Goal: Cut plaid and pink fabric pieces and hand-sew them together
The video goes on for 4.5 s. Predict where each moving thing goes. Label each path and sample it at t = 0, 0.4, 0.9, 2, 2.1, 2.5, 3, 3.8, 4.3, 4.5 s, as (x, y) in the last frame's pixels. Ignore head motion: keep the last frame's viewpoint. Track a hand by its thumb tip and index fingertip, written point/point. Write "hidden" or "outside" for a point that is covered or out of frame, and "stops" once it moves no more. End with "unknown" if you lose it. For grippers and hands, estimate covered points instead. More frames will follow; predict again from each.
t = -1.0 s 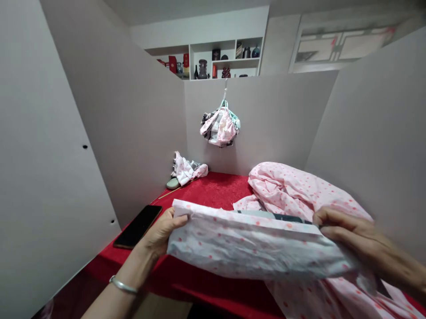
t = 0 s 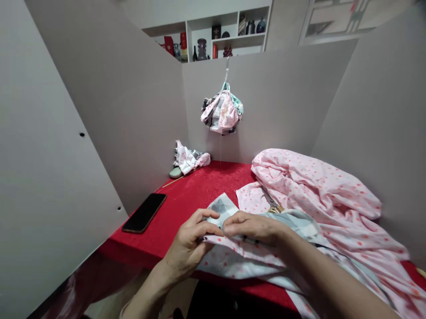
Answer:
layered plaid and pink dotted fabric piece: (256, 246) (256, 241) (262, 245) (267, 232) (271, 232) (275, 232) (277, 233) stops
left hand: (214, 237)/(223, 238) (208, 229)/(213, 242) (210, 225)/(210, 231) (209, 223)/(207, 229) (208, 222)/(206, 228) (213, 231)/(204, 221) (211, 235)/(218, 220) (210, 232)/(217, 226) (211, 226)/(208, 230) (210, 227)/(207, 232)
right hand: (224, 237)/(230, 239) (228, 233)/(231, 226) (227, 242)/(224, 234) (225, 228)/(228, 239) (224, 226)/(230, 238) (224, 224)/(229, 238) (226, 226)/(229, 237) (227, 230)/(220, 230) (229, 228)/(224, 230) (230, 227)/(226, 230)

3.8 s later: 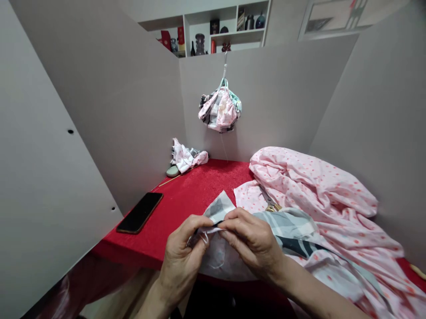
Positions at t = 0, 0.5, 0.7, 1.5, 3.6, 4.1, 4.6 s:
layered plaid and pink dotted fabric piece: (280, 235) (278, 235) (278, 235) (256, 237) (228, 174) (220, 200) (212, 225)
left hand: (207, 233)/(213, 227) (207, 227)/(204, 231) (207, 228)/(203, 234) (208, 223)/(205, 223) (167, 180)/(165, 183) unknown
right hand: (224, 231)/(217, 231) (226, 229)/(221, 231) (227, 228)/(223, 231) (237, 265)/(246, 260) (302, 189)/(305, 189) (365, 309)/(352, 312) unknown

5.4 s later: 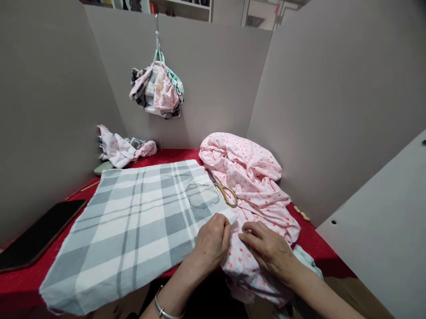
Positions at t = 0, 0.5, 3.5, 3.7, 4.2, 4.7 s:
layered plaid and pink dotted fabric piece: (141, 226) (142, 224) (170, 195) (174, 193) (156, 215) (156, 215)
left hand: (227, 225)/(229, 231) (233, 238)/(236, 239) (197, 155)/(196, 154) (202, 156)/(200, 154) unknown

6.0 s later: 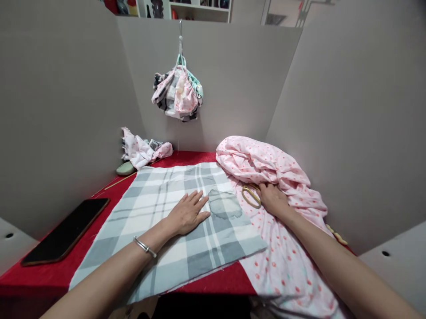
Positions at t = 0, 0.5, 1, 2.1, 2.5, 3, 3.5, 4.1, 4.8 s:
gold-handled scissors: (251, 193) (253, 183) (257, 183) stops
large pink dotted fabric heap: (273, 182) (272, 172) (266, 170) stops
left hand: (209, 213)/(208, 197) (210, 213)/(209, 198) (179, 244)/(181, 219) (42, 317)/(57, 307) (71, 250)/(78, 263) (66, 278)/(75, 256) (89, 255)/(93, 247) (83, 297)/(88, 277) (128, 294)/(136, 292)
right hand: (257, 189)/(261, 189) (249, 181)/(252, 176) (251, 240)/(251, 215) (174, 296)/(171, 277) (171, 252)/(180, 265) (164, 267)/(166, 266) (159, 248)/(171, 259) (174, 263)/(168, 267) (102, 222)/(122, 220)

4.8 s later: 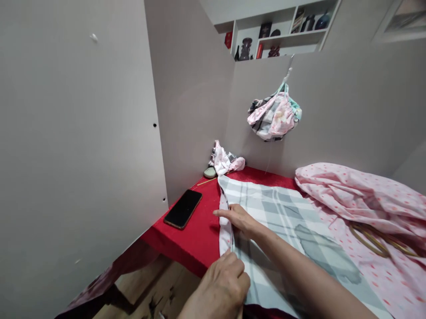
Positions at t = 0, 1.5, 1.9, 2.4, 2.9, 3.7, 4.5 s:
layered plaid and pink dotted fabric piece: (283, 237) (300, 287) (291, 269) (274, 251) stops

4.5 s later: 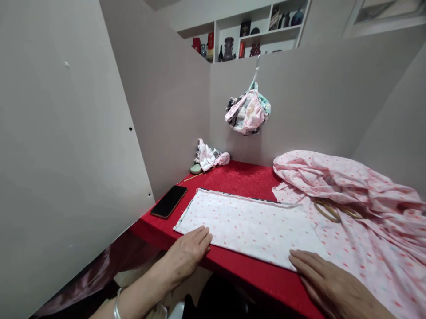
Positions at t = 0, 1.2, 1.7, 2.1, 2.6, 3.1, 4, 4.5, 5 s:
layered plaid and pink dotted fabric piece: (246, 226) (250, 205) (262, 179) (251, 170) (258, 203) (257, 218) stops
left hand: (204, 246)/(212, 238) (203, 200)/(206, 201) (207, 152)/(205, 154) (204, 151)/(203, 153) (207, 169)/(206, 170) (228, 238)/(234, 225) (220, 219)/(220, 220) (195, 217)/(196, 222) (194, 215)/(195, 219)
right hand: (311, 275)/(290, 259) (309, 206)/(311, 212) (335, 152)/(337, 156) (316, 155)/(316, 161) (309, 171)/(315, 178) (295, 255)/(283, 235) (298, 245)/(298, 254) (313, 257)/(298, 256) (331, 258)/(319, 252)

